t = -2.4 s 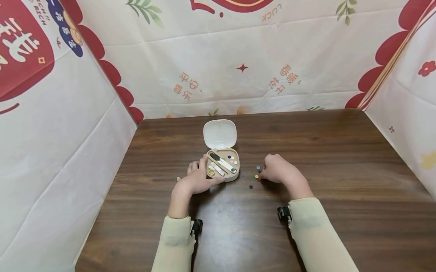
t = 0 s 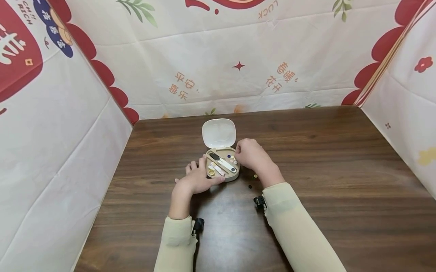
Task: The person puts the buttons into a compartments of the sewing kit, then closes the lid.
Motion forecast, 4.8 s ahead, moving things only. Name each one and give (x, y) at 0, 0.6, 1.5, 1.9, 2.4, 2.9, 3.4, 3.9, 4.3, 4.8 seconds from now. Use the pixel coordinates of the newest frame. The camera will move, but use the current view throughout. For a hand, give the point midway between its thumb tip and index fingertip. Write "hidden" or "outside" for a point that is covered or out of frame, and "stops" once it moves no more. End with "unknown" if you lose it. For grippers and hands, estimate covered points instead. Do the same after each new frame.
black button: hidden hidden hidden hidden (259, 171) (259, 172) (250, 158) (235, 154) (233, 154) hidden
right hand: (246, 156) (258, 159) (269, 169) (269, 171) (273, 172) (272, 172) (260, 158) (247, 155) stops

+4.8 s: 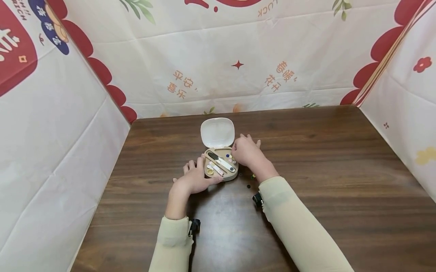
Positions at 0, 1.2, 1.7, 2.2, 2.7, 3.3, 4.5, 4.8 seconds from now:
dark red button: (257, 179) (257, 179) (257, 180) (258, 180) (259, 176) (259, 169) (234, 153) (231, 153)
right hand: (243, 153) (266, 171) (267, 179) (270, 178) (271, 174) (267, 167) (245, 155) (243, 155)

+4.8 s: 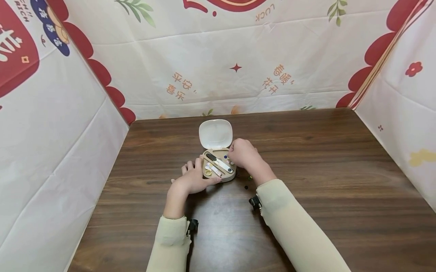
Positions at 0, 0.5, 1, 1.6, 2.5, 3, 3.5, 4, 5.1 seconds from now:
right hand: (241, 156) (239, 153) (238, 155) (237, 152) (241, 152) (246, 157) (247, 161) (250, 169) (251, 177)

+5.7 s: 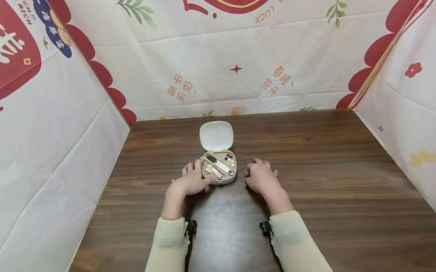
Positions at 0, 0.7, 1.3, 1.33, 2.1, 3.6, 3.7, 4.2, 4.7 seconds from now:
dark brown button: (247, 187) (248, 189) hidden hidden hidden (256, 175) (256, 172) (245, 162) (237, 158)
right hand: (253, 180) (257, 188) (261, 183) (261, 182) (264, 182) (267, 172) (267, 169) (255, 160) (245, 156)

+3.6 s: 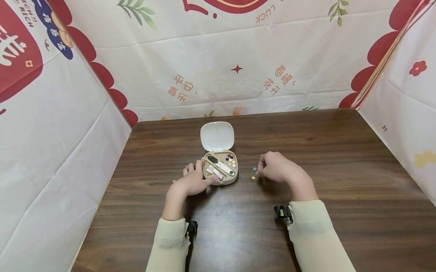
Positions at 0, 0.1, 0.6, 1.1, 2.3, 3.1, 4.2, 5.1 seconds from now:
dark brown button: (257, 176) (257, 173) (246, 162) (238, 159) (224, 157) stops
right hand: (269, 172) (268, 170) (256, 161) (246, 156) (233, 154) (242, 152) (249, 170) (250, 178)

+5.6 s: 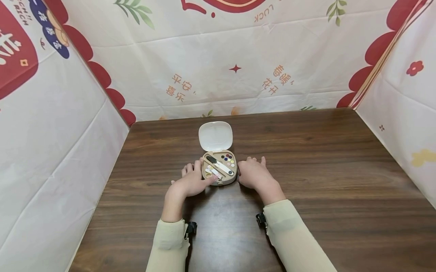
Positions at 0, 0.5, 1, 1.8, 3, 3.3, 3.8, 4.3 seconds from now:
translucent gray button: (238, 178) (238, 178) (238, 178) (240, 177) (225, 154) (221, 155) (219, 155) (219, 158)
right hand: (248, 177) (247, 177) (250, 179) (248, 171) (233, 157) (230, 156) (227, 154) (234, 151)

